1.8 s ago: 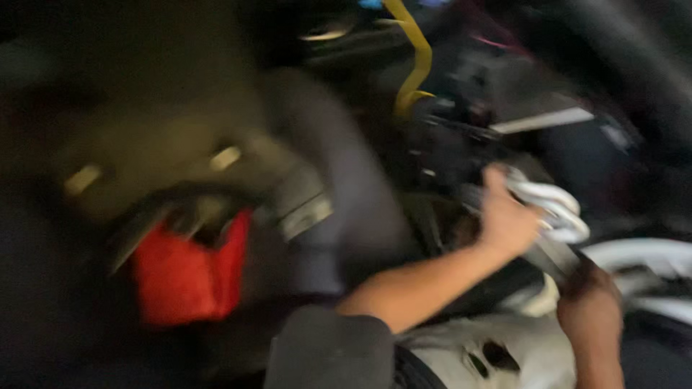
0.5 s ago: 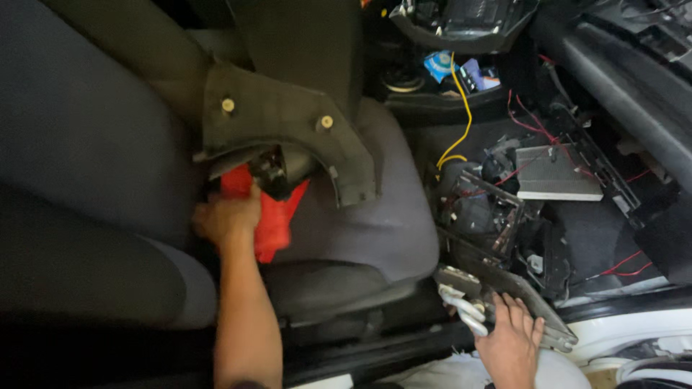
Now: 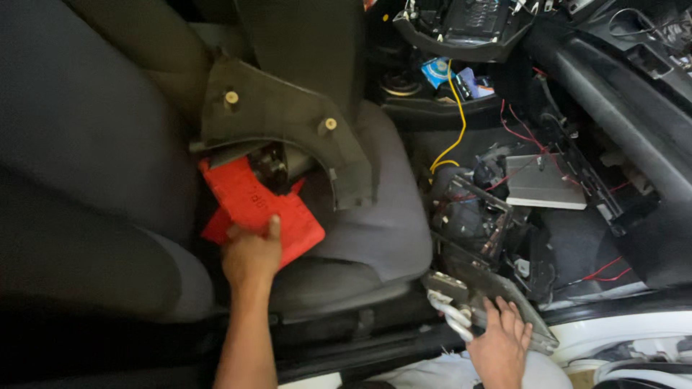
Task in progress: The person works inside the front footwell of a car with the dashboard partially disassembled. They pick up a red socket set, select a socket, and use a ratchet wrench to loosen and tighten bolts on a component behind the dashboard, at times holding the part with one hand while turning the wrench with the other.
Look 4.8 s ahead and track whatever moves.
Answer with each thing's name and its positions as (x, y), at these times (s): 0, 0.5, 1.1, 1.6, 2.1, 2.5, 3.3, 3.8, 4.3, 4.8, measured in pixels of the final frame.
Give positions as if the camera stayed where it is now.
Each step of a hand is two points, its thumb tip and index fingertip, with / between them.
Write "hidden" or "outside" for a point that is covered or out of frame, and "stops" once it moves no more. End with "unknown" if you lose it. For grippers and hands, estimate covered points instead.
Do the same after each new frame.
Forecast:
red plastic bit set case: (263, 212) (277, 241) (374, 319) (452, 322) (398, 246) (394, 245) (387, 259) (377, 252) (376, 251) (380, 242)
curved dark plastic trim panel: (290, 117) (290, 117) (290, 117) (342, 167) (327, 106) (371, 112) (433, 120) (275, 28) (207, 33) (229, 62)
left hand: (276, 220)/(226, 233) (312, 279)/(312, 279) (342, 378)/(339, 348) (331, 227)/(342, 206) (391, 232)/(372, 180) (381, 199)/(357, 176) (456, 143)/(454, 142) (212, 13)/(217, 15) outside (445, 191)/(435, 160)
right hand: (469, 332)/(488, 299) (486, 318)/(501, 299) (392, 342)/(381, 312) (476, 355)/(462, 323) (399, 274)/(395, 281) (447, 239)/(442, 242) (444, 264)/(439, 275) (443, 253)/(437, 261) (441, 253)/(435, 262) (441, 211)/(442, 225)

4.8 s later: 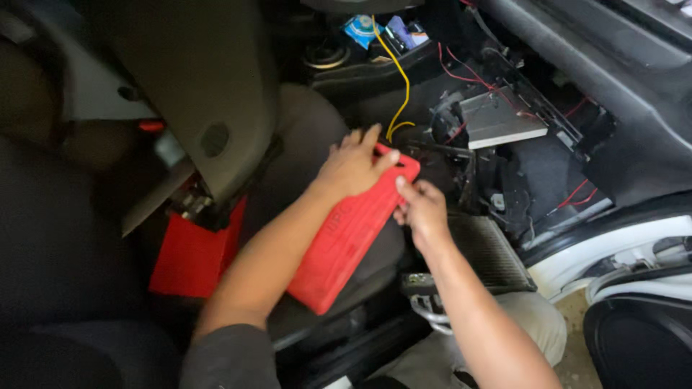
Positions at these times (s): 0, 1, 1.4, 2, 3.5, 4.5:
red plastic bit set case: (348, 227) (374, 216) (355, 202) (338, 185) (327, 199) (328, 199)
left hand: (396, 159)/(379, 128) (433, 153)/(420, 144) (349, 155)/(372, 110) (297, 127)/(300, 88) (294, 282)/(267, 242) (292, 265)/(281, 267)
right hand: (400, 179)/(405, 193) (354, 261)/(355, 268) (375, 250)/(375, 233) (363, 242)/(359, 217) (342, 275)/(353, 233) (343, 281)/(352, 239)

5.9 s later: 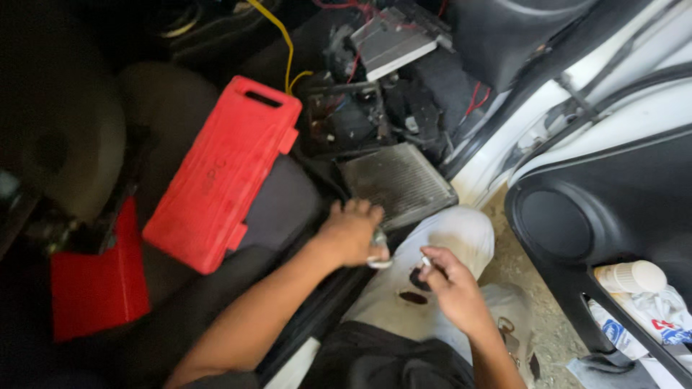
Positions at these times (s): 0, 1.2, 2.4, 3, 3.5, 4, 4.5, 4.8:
aluminium evaporator core with pipes: (395, 189) (395, 158) (394, 159) (393, 157) (398, 155) stops
small steel hex bit: (426, 261) (420, 149) (383, 136) (392, 130) (382, 127) (383, 132) (388, 127) (386, 108)
blue-handled long-nose pliers: hidden (370, 198) (370, 198) (370, 198) (370, 198) (370, 198) (365, 200) (370, 216)
left hand: (380, 258)/(375, 214) (375, 140)/(381, 126) (376, 118)/(374, 117) (375, 116)/(373, 117) (375, 124)/(373, 116) (376, 142)/(372, 133) (384, 139)/(380, 127) (388, 119)/(380, 110)
right hand: (424, 266)/(420, 249) (410, 153)/(414, 144) (379, 145)/(383, 127) (386, 136)/(392, 122) (382, 137)/(385, 126) (396, 160)/(395, 142) (341, 220)/(360, 184) (365, 226)/(377, 222)

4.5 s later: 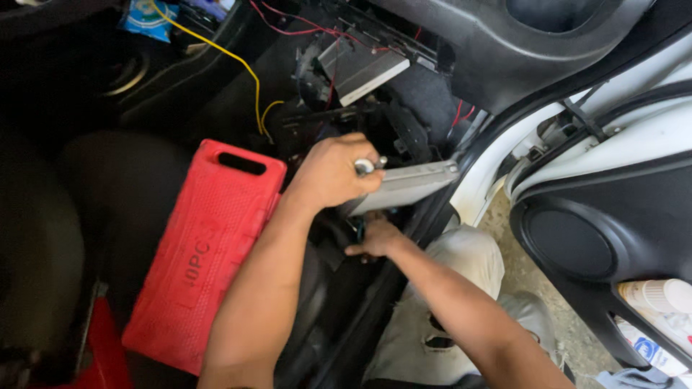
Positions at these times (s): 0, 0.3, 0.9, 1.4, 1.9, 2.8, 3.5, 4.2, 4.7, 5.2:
aluminium evaporator core with pipes: (400, 186) (395, 186) (398, 188) (390, 191) (387, 193) (391, 193) (385, 194) (352, 199) (406, 166) (404, 166)
small steel hex bit: (382, 162) (377, 142) (376, 150) (380, 153) (378, 156) hidden hidden hidden (434, 113) (434, 119)
blue-handled long-nose pliers: (362, 229) (370, 248) (449, 206) (442, 139) (412, 150) (391, 165) (393, 173) (150, 259) stops
left hand: (380, 176)/(373, 163) (381, 154)/(370, 145) (379, 164)/(369, 153) (379, 167)/(373, 157) (375, 170)/(369, 160) (373, 174)/(374, 160) (374, 173)/(370, 159) (379, 165)/(372, 145) (431, 127)/(424, 112) (430, 129)/(420, 118)
right hand: (340, 254)/(353, 210) (366, 259)/(378, 249) (452, 235)/(449, 235) (424, 173)/(427, 172) (410, 181)/(413, 188) (397, 197)/(403, 197) (402, 190)/(405, 190) (274, 172)/(266, 142) (374, 239)/(373, 232) (321, 213)/(323, 195)

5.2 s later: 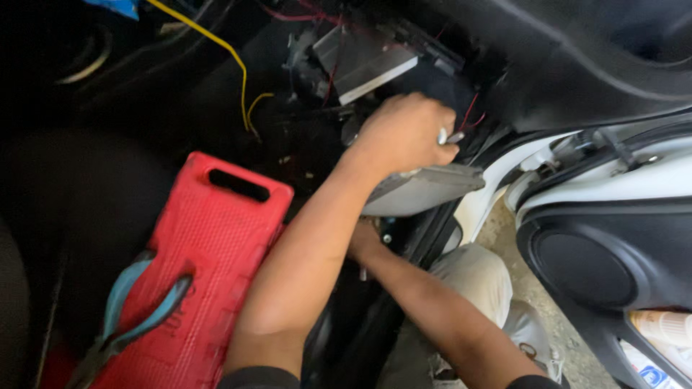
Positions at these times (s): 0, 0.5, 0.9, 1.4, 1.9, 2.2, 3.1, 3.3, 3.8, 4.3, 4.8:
aluminium evaporator core with pipes: (419, 187) (431, 187) (414, 164) (411, 131) (409, 153) (390, 151) (373, 138) (376, 141) (380, 142) (438, 197) (484, 247)
small steel hex bit: (456, 137) (469, 141) (402, 123) (317, 115) (333, 115) (341, 111) (353, 91) (359, 90) (368, 98) (413, 128) (439, 205)
dark socket with extension bar: hidden hidden hidden hidden hidden hidden hidden hidden hidden (474, 304) (472, 374)
steel ratchet wrench: hidden hidden hidden hidden hidden hidden hidden hidden hidden (417, 328) outside
left hand: (452, 148)/(439, 134) (471, 157)/(453, 143) (412, 137)/(391, 116) (344, 119)/(297, 127) (353, 122)/(317, 112) (353, 119)/(319, 105) (364, 94)/(335, 84) (367, 100)/(343, 87) (379, 102)/(352, 92) (426, 133)/(402, 117) (452, 213)/(434, 206)
right hand: (317, 226)/(319, 205) (331, 231)/(332, 217) (348, 216)/(354, 213) (425, 169)/(448, 153) (399, 172)/(389, 181) (361, 168)/(352, 166) (334, 197)/(336, 160) (336, 195)/(336, 181) (323, 197)/(326, 182) (467, 383)/(477, 354) outside

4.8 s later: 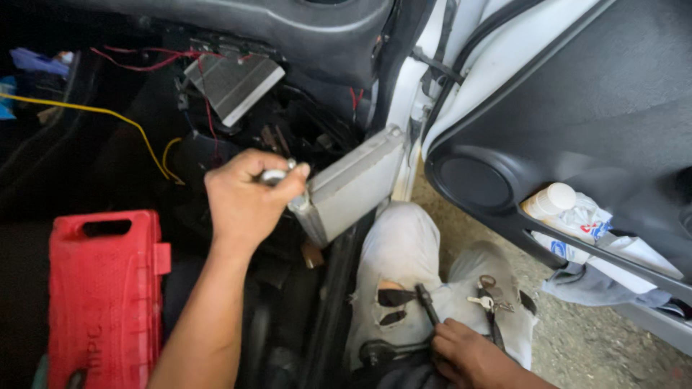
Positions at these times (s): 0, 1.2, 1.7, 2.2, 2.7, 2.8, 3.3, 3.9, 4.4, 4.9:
aluminium evaporator core with pipes: (346, 186) (334, 196) (334, 201) (346, 189) (342, 189) (340, 193) (337, 198) (342, 194) stops
dark socket with extension bar: (428, 306) (298, 159) (293, 134) (323, 132) (322, 121) (324, 121) (322, 130) (317, 129) (321, 124) (324, 127)
steel ratchet wrench: (398, 352) hidden (352, 368) (418, 328) (413, 249) (412, 206) (233, 97) (232, 118) (251, 85) (322, 85)
left hand: (305, 167)/(289, 167) (327, 183)/(310, 174) (322, 191)/(307, 174) (326, 189)/(306, 176) (327, 181)/(301, 173) (329, 181)/(304, 173) (335, 182)/(309, 176) (334, 180)/(307, 176) (339, 178)/(311, 176) (330, 172)/(308, 171)
right hand: (442, 368)/(447, 359) (284, 159)/(288, 143) (301, 152)/(299, 75) (388, 355)/(385, 343) (405, 254)/(394, 219) (411, 211)/(397, 165) (356, 91)/(315, 33) (350, 127)/(300, 61) (355, 119)/(330, 67) (357, 119)/(349, 52)

